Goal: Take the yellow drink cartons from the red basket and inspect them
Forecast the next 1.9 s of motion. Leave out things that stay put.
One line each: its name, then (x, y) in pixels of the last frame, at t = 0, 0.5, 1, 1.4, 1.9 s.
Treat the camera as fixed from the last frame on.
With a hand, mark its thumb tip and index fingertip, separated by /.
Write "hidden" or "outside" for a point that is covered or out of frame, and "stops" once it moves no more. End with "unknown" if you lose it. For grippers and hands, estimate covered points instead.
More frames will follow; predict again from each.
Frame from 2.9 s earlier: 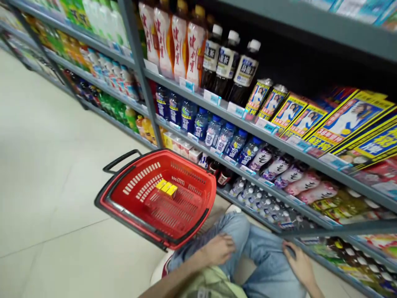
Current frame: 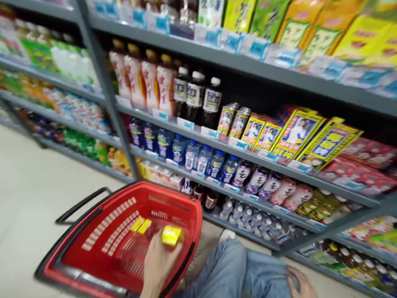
yellow drink carton with green print: (172, 237) (202, 252) (242, 273) (240, 284) (243, 278)

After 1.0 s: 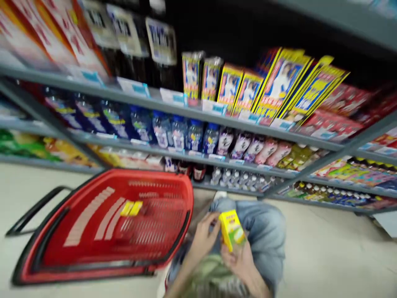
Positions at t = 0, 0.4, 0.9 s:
right hand: (232, 236)/(223, 245) (238, 235)/(223, 250) (230, 243)/(241, 232)

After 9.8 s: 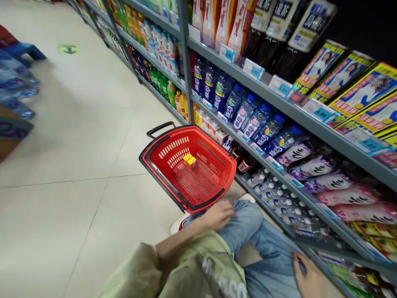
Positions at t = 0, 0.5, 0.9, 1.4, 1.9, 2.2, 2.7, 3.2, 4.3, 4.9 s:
yellow drink carton with red print: (192, 161) (192, 161) (194, 157) (195, 162) (204, 173) (224, 171) (309, 270) (374, 293) (342, 208) (331, 202)
right hand: (294, 258)/(292, 255) (296, 259)/(296, 258) (294, 252)/(295, 253) (293, 248)/(297, 253) (290, 248)/(291, 248) (284, 243)/(285, 237) (273, 235)/(288, 220) (342, 251)/(326, 232) (325, 202)/(303, 185) (325, 205)/(309, 195)

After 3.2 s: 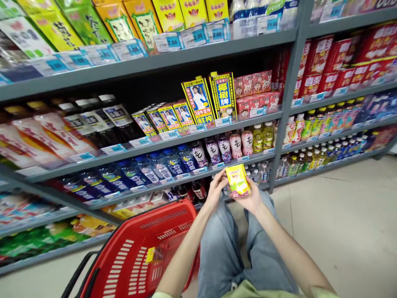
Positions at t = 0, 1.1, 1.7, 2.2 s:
yellow drink carton with red print: (238, 180) (226, 159) (219, 163) (216, 164)
left hand: (228, 179)/(227, 169) (234, 176)/(221, 161) (216, 169)/(224, 170) (214, 170)/(222, 170)
right hand: (242, 175)/(233, 176) (233, 161)/(222, 165) (230, 163)/(226, 166) (225, 165)/(225, 168)

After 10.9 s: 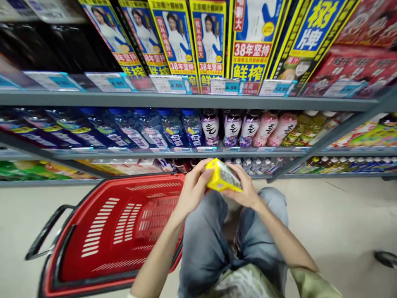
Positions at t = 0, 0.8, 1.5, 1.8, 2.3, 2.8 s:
yellow drink carton with purple print: (222, 176) (248, 156) (235, 164) (240, 159) (245, 159) (243, 163)
left hand: (211, 169)/(215, 161) (242, 155)/(243, 151) (227, 149)/(238, 152) (232, 149)/(238, 151) (245, 160)/(237, 150) (244, 163)/(237, 156)
right hand: (223, 192)/(225, 165) (256, 154)/(239, 155) (233, 172)/(243, 165) (239, 167)/(247, 157) (252, 157)/(239, 158) (252, 160)/(245, 162)

